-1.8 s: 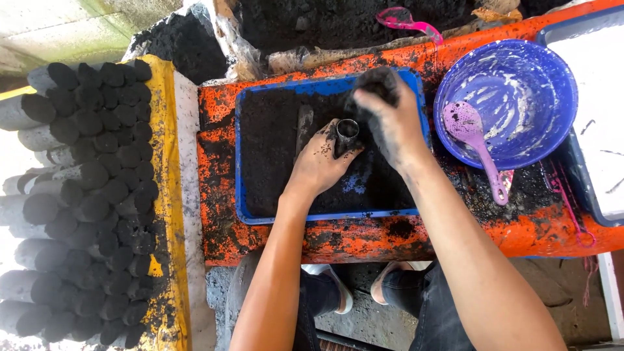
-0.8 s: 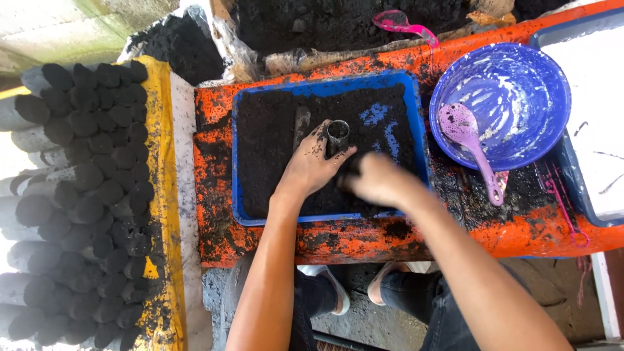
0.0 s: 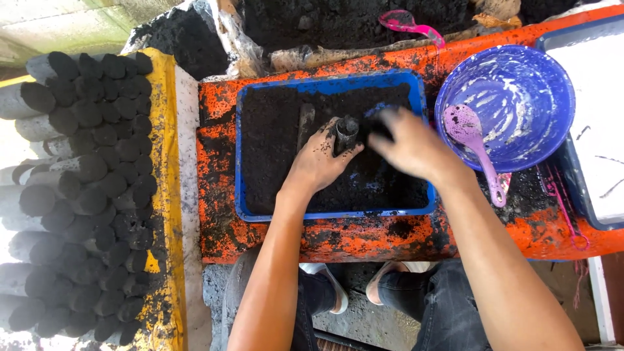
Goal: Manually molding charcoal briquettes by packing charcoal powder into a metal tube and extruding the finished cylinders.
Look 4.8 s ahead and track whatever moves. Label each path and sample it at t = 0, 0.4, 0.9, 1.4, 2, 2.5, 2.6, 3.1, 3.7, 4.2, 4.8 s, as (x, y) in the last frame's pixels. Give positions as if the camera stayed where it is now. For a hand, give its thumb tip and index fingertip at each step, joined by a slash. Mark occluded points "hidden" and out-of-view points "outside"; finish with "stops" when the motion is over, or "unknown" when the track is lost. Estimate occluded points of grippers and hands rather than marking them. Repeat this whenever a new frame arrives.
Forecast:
shiny metal tube: (346, 135) (346, 136) (342, 141) (344, 139) (352, 140) (348, 145) (347, 146) (342, 151) (341, 153) (336, 155) (327, 148)
dark tamping rod: (306, 125) (306, 125) (306, 125) (306, 125) (304, 115) (327, 116) (333, 116) (369, 117) (359, 136) (322, 144) (320, 125)
left hand: (362, 141)/(345, 120) (359, 145)/(340, 118) (360, 153)/(350, 121) (354, 150)/(350, 128) (354, 166)/(344, 150) (354, 154)/(345, 137) (350, 157)/(342, 139) (350, 162)/(340, 143) (352, 164)/(336, 138) (345, 167)/(329, 144) (335, 155)/(324, 143)
right hand: (367, 143)/(378, 123) (362, 214)/(361, 205) (362, 159)/(351, 145) (364, 157)/(351, 140) (298, 168)/(292, 138) (286, 139)/(289, 98) (278, 114)/(293, 83) (383, 133)/(374, 96) (371, 139)/(393, 126) (344, 161)/(355, 147) (322, 119)/(304, 112)

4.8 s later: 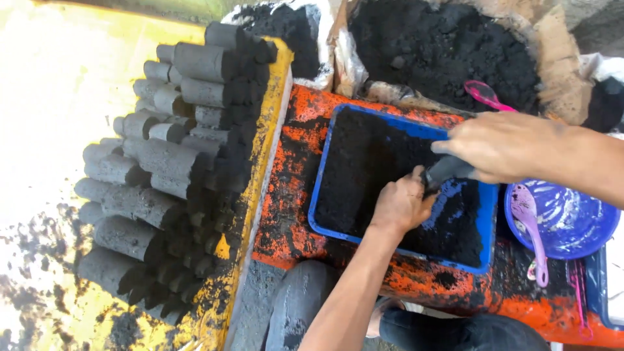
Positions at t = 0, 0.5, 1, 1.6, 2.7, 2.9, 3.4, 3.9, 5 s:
shiny metal tube: (427, 185) (411, 182) (423, 188) (431, 188) (461, 230) (464, 234) (474, 231) (465, 224) (436, 201)
dark tamping rod: (449, 169) (415, 173) (429, 177) (439, 177) (478, 303) (480, 308) (477, 295) (483, 301) (483, 298)
left hand: (435, 195)/(424, 180) (424, 190)/(411, 174) (429, 199)/(416, 177) (434, 201)/(420, 184) (457, 195)/(478, 199) (464, 197)/(483, 206) (496, 203)/(487, 215) (493, 218)/(474, 219) (453, 181)/(444, 180)
right hand: (463, 167)/(440, 153) (434, 161)/(433, 165) (421, 182)/(445, 159) (430, 181)/(456, 143) (479, 318)/(499, 281) (493, 323)/(503, 287) (485, 299)/(472, 294) (474, 306)/(469, 316) (491, 325)/(482, 348)

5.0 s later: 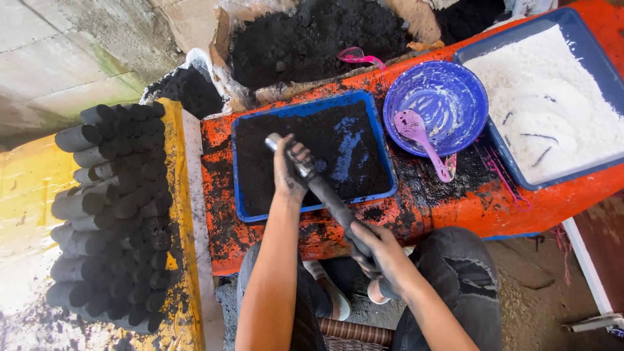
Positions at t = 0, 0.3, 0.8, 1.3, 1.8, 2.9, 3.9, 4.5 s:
shiny metal tube: (290, 156) (324, 152) (346, 167) (352, 151) (354, 167) (288, 158) (299, 151) (304, 154)
dark tamping rod: (336, 208) (387, 174) (368, 141) (389, 136) (382, 137) (334, 201) stops
left hand: (290, 136)/(289, 139) (348, 154)/(333, 146) (352, 173)/(357, 158) (361, 168)/(368, 159) (354, 162)/(327, 145) (297, 140)/(296, 148) (316, 143)/(311, 145) (322, 146)/(321, 148)
right hand: (350, 225)/(354, 246) (384, 192)/(381, 199) (349, 172)/(365, 160) (369, 150)/(371, 148) (350, 167)/(360, 156) (341, 221)/(354, 216) (339, 208)/(342, 230) (341, 194)/(349, 196)

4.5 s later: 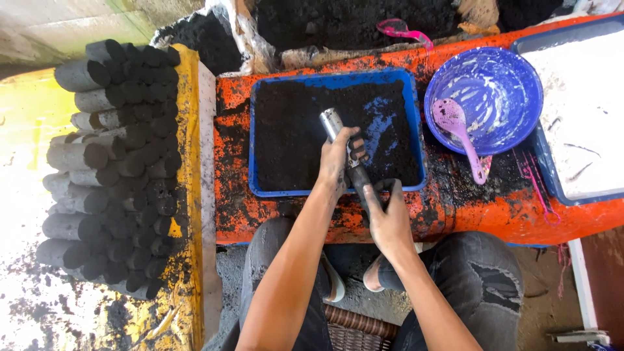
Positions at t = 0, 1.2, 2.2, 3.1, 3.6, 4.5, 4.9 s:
shiny metal tube: (337, 135) (349, 138) (391, 144) (387, 155) stops
dark tamping rod: (363, 187) (367, 175) (398, 162) hidden hidden hidden hidden
cylindrical charcoal briquette: hidden (378, 99) (389, 94) (403, 133) (402, 136) (399, 127) (406, 138)
left hand: (359, 129)/(355, 131) (374, 135)/(365, 144) (404, 109)/(392, 77) (406, 129)/(391, 122) (406, 128)/(397, 127) (401, 116)/(388, 117) (405, 131)/(401, 127)
right hand: (373, 185)/(379, 188) (359, 164)/(372, 156) (398, 153)/(409, 141) (398, 138)/(413, 120) (408, 128)/(409, 122) (406, 131)/(410, 123) (415, 123)/(413, 127)

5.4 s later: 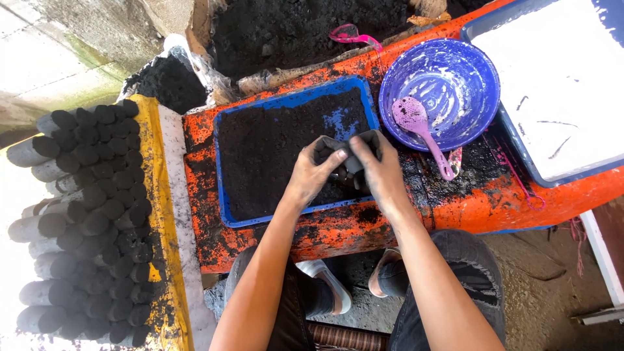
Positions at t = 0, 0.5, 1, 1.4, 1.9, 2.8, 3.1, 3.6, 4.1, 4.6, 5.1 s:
shiny metal tube: (340, 175) (340, 175) (340, 175) (340, 175) (340, 175) (340, 175) (340, 175) (340, 175) (313, 160) (292, 148) (291, 161)
dark tamping rod: hidden hidden (361, 185) (361, 185) (361, 185) (361, 185) (361, 185) (358, 183) (347, 156) (336, 144) (329, 142)
cylindrical charcoal briquette: (351, 158) (350, 153) (354, 152) (302, 208) outside outside stops
left hand: (345, 152)/(343, 151) (339, 143)/(340, 149) (356, 183)/(342, 138) (298, 261)/(288, 209) outside outside outside (306, 159)/(303, 147) (334, 178)/(332, 146) (304, 159)/(295, 139) (307, 171)/(302, 161)
right hand: (353, 140)/(351, 149) (352, 141)/(346, 150) (347, 136)/(350, 139) (353, 147)/(354, 154) (353, 161)/(356, 163) (346, 170)/(348, 165) (350, 163)/(354, 161) (351, 192)/(362, 168) (332, 151)/(346, 146) (371, 130)/(382, 136) (372, 135)/(383, 126)

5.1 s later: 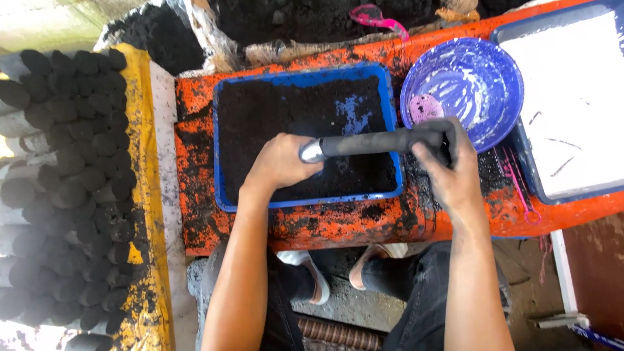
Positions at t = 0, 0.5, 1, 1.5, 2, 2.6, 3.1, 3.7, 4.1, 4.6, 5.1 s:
shiny metal tube: (308, 152) (265, 110) (253, 96) (249, 95) (241, 95) (262, 124) (268, 112) stops
dark tamping rod: (378, 143) (375, 124) (316, 93) stops
left hand: (324, 165)/(317, 153) (281, 100)/(250, 100) (273, 96)/(260, 90) (272, 94)/(258, 89) (266, 95)/(254, 91) (270, 112)/(238, 70) (285, 114)/(282, 99) (286, 146)/(294, 124) (295, 135)/(297, 119) (317, 155)/(321, 143) (322, 144)/(317, 143)
right hand: (413, 139)/(422, 131) (376, 144)/(403, 136) (283, 152)/(311, 94) (316, 143)/(308, 116) (317, 125)/(320, 108) (324, 125)/(329, 118) (317, 159)/(314, 145) (311, 160)/(307, 144) (318, 144)/(317, 133) (346, 153)/(340, 140) (324, 129)/(328, 121)

